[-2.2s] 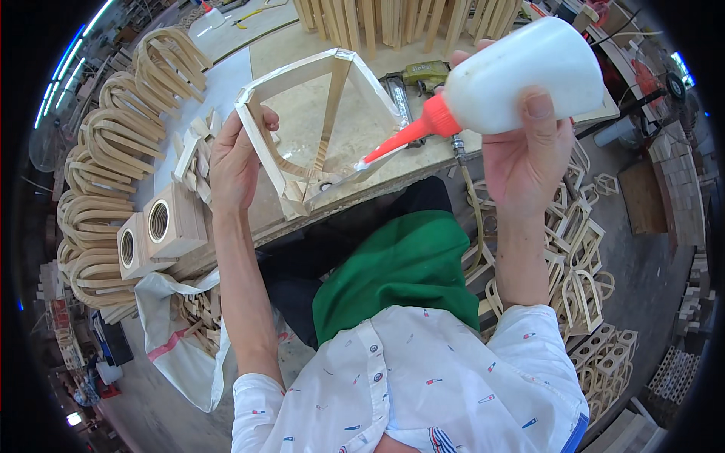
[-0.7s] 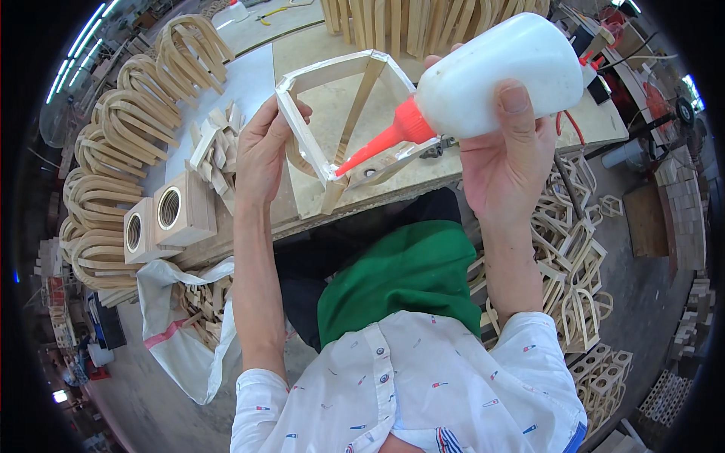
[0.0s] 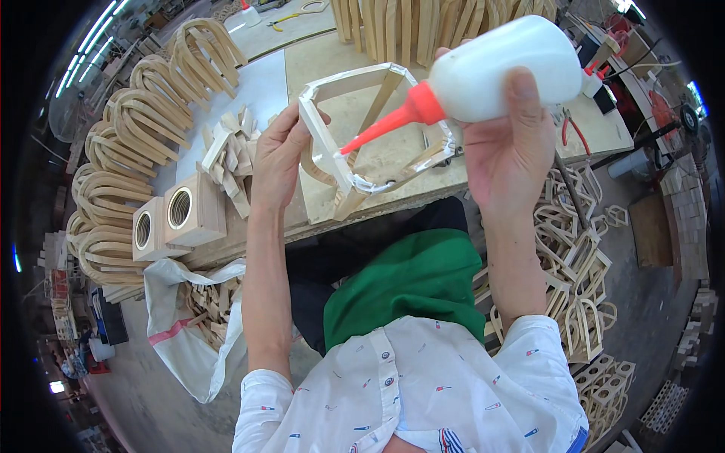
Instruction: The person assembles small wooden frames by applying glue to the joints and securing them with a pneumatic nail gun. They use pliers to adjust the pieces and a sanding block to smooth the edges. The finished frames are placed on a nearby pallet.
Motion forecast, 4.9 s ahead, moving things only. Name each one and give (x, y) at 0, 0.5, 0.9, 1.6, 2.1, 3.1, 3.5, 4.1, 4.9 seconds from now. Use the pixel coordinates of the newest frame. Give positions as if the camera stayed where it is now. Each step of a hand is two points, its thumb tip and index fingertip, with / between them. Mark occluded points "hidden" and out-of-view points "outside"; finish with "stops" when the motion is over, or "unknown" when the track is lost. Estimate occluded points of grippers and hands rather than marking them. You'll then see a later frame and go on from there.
arched wooden frame: (372, 138) (369, 140) (357, 149) (320, 129) (345, 109) (349, 103) (339, 106) (336, 129) (355, 122)
white glue bottle with red nozzle: (494, 75) (481, 68) (443, 47) (549, 129) (519, 130) stops
square wooden plate with round hole: (180, 207) (180, 207) (180, 207) (180, 207) (180, 207) (182, 205) (238, 57) (344, 55) (359, 53)
left hand: (306, 120)/(318, 100) (306, 119)/(317, 100) (306, 120)/(315, 96) (261, 145)/(258, 128) (312, 136)/(285, 111) (200, 200)/(192, 192) (231, 107)/(240, 67) (324, 104)/(345, 82) (358, 98)/(365, 71)
right hand: (527, 73)/(501, 43) (495, 71)/(486, 32) (386, 96)/(404, 26) (537, 122)/(538, 120) (483, 134)/(487, 104) (393, 126)/(386, 113) (380, 132)/(380, 124) (375, 135)/(378, 128) (370, 132)/(377, 127)

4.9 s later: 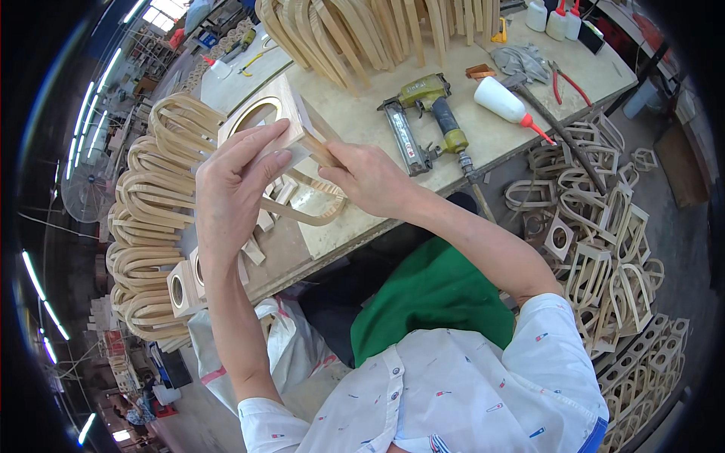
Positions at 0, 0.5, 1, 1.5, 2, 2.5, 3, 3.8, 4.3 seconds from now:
square wooden plate with round hole: (261, 119) (262, 119) (258, 122) (259, 123) (247, 137) (245, 133) (247, 132) (247, 137) (243, 138)
green pneumatic nail gun: (424, 117) (424, 117) (424, 117) (424, 118) (413, 72) (311, 112) (304, 129) (320, 70) (315, 71)
left hand: (285, 155)/(284, 125) (287, 155)/(285, 126) (291, 153)/(286, 126) (288, 143)/(286, 121) (294, 143)/(290, 120) (300, 142)/(294, 120) (303, 139)/(297, 121) (259, 180)/(239, 149) (256, 176)/(242, 153)
right hand: (323, 172)/(332, 162) (323, 173)/(336, 165) (325, 173)/(339, 165) (433, 107)/(448, 106) (398, 39)/(417, 41) (294, 50)/(337, 48) (294, 58)/(344, 63) (331, 48)/(358, 30) (330, 46)/(360, 29)

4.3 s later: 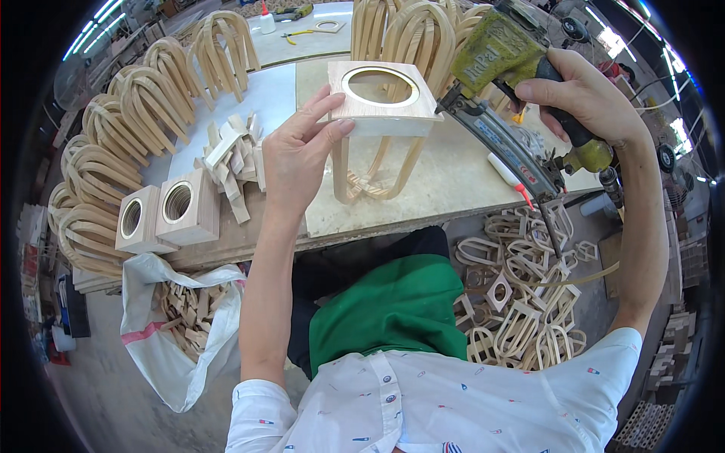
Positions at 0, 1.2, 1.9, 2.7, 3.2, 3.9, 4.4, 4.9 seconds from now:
arched wooden frame: (377, 149) (378, 153) (383, 137) (400, 150) (404, 151) (405, 153) (389, 160) (407, 161)
square wooden plate with round hole: (381, 87) (382, 90) (367, 68) (415, 87) (409, 86) (410, 88) (405, 96) (417, 100)
green pneumatic nail gun: (518, 100) (443, 92) (465, 78) (517, 91) (476, 85) (474, 90) (525, 98) (471, 84)
left hand: (347, 125)/(340, 98) (356, 133)/(344, 100) (388, 98)/(352, 60) (385, 121)/(375, 81) (387, 130)/(374, 92) (391, 134)/(372, 89) (366, 123)/(337, 82) (394, 139)/(380, 93)
right hand: (519, 90)/(519, 88) (433, 66)/(463, 84) (463, 32)/(465, 42) (529, 75)/(523, 71) (474, 61)/(483, 69) (477, 66)/(491, 75) (534, 94)/(527, 87) (482, 67)/(479, 60)

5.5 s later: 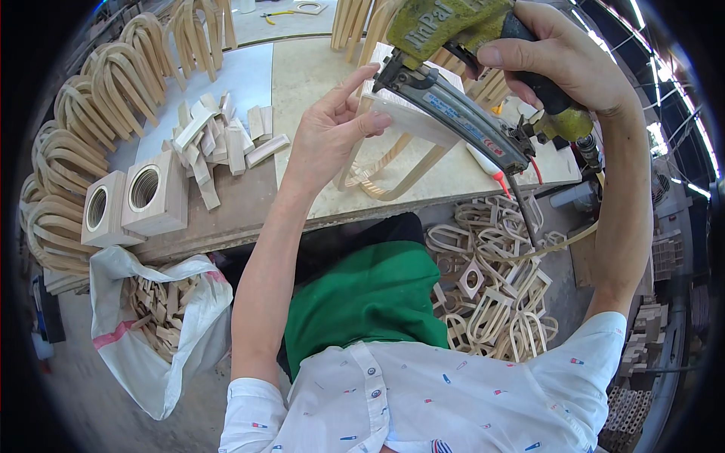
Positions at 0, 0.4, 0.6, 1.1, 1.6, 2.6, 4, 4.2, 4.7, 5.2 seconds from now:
arched wooden frame: (397, 145) (401, 143) (384, 140) (413, 149) (418, 152) (395, 121) (388, 195) (334, 194) (340, 113) (349, 118)
square wooden plate with round hole: (413, 82) (416, 81) (403, 78) (433, 92) (443, 93) (400, 57) (330, 125) (271, 118) (266, 94) (283, 105)
green pneumatic nail gun: (476, 70) (479, 72) (512, 75) (516, 99) (519, 101) (482, 138) (435, 143) stops
red-handled pliers: (535, 168) (535, 168) (535, 168) (535, 168) (535, 168) (535, 168) (535, 168) (535, 168) (522, 157) (530, 160)
left hand: (388, 118)/(374, 71) (392, 118)/(375, 71) (373, 110)/(354, 65) (404, 126)/(391, 75) (414, 131)/(401, 76) (392, 87)/(367, 49) (324, 154)/(318, 108) (267, 156)/(254, 113) (286, 120)/(254, 78) (308, 127)/(280, 90)
right hand: (486, 51)/(497, 67) (492, 61)/(503, 72) (531, 53)/(527, 54) (518, 75)/(523, 86) (523, 79)/(530, 95) (482, 147)/(483, 135) (413, 212)/(417, 188) (493, 138)/(497, 133) (513, 171)/(530, 163) (529, 168)/(533, 171)

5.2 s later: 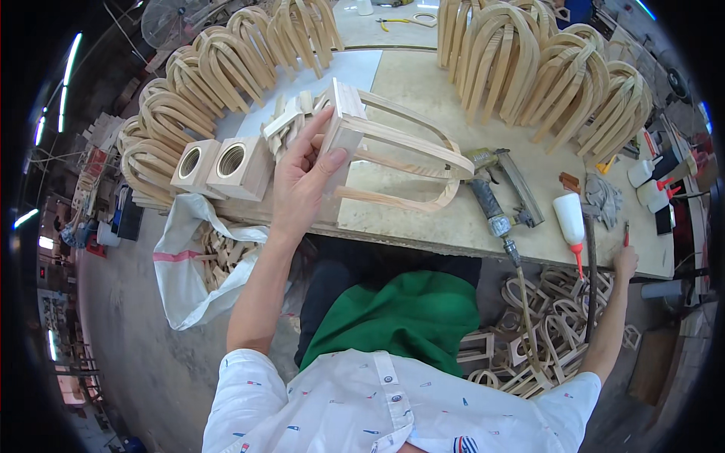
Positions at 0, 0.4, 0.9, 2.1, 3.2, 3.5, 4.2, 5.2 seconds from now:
arched wooden frame: (394, 147) (404, 152) (393, 156) (391, 159) (392, 159) (389, 161) (388, 160) (348, 130)
square wooden plate with round hole: (327, 127) (331, 122) (327, 124) (327, 125) (327, 125) (325, 127) (325, 129) (285, 142)
red-handled pliers: (626, 238) (603, 224) (411, 177) (401, 168) (405, 162) (398, 163) (399, 162) (351, 209)
left hand: (345, 151)/(331, 111) (348, 154)/(338, 112) (351, 161)/(343, 119) (350, 166)/(342, 123) (348, 168)/(340, 125) (348, 170)/(337, 127) (349, 165)/(338, 125) (328, 179)/(298, 143)
right hand: (623, 247)/(627, 251) (593, 233)/(599, 205) (427, 205)/(442, 159) (446, 191)/(432, 147) (463, 182)/(443, 136) (463, 180)/(439, 137) (454, 195)/(442, 157) (373, 249)/(385, 209)

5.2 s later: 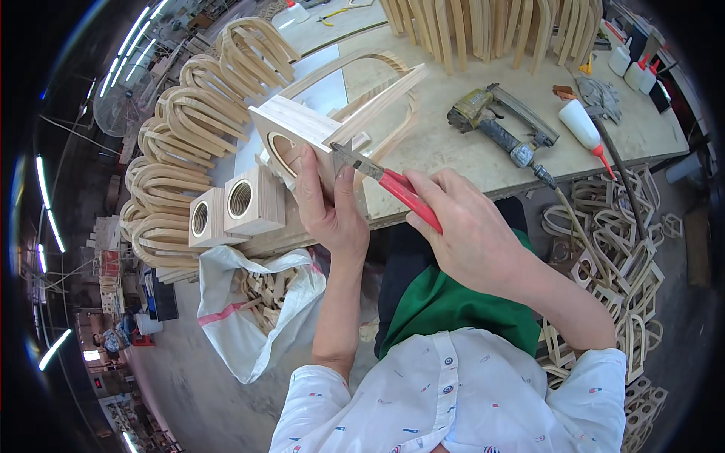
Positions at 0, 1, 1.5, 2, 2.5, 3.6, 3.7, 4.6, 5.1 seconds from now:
arched wooden frame: (346, 116) (345, 107) (322, 107) (333, 109) (363, 111) (410, 167) (411, 172) (431, 250) (333, 195)
square wooden plate with round hole: (288, 151) (281, 151) (280, 162) (267, 156) (278, 150) (322, 135) (325, 137) (379, 179) (238, 144)
red-handled pliers: (387, 179) (379, 186) (403, 204) (381, 218) (390, 179) (401, 119) (404, 121) (427, 126) (594, 147)
left hand: (345, 170)/(302, 147) (338, 177)/(289, 156) (344, 183)/(307, 168) (334, 187)/(277, 167) (332, 176)/(269, 156) (337, 173)/(317, 119) (337, 176)/(318, 119) (327, 165)/(353, 123) (222, 184)/(214, 155)
right hand: (419, 218)/(416, 173) (420, 228)/(418, 179) (443, 250)/(434, 211) (403, 255)/(393, 255) (457, 208)/(431, 154) (474, 126)/(433, 76) (474, 127)/(433, 76) (456, 105)/(424, 77) (597, 167)/(582, 150)

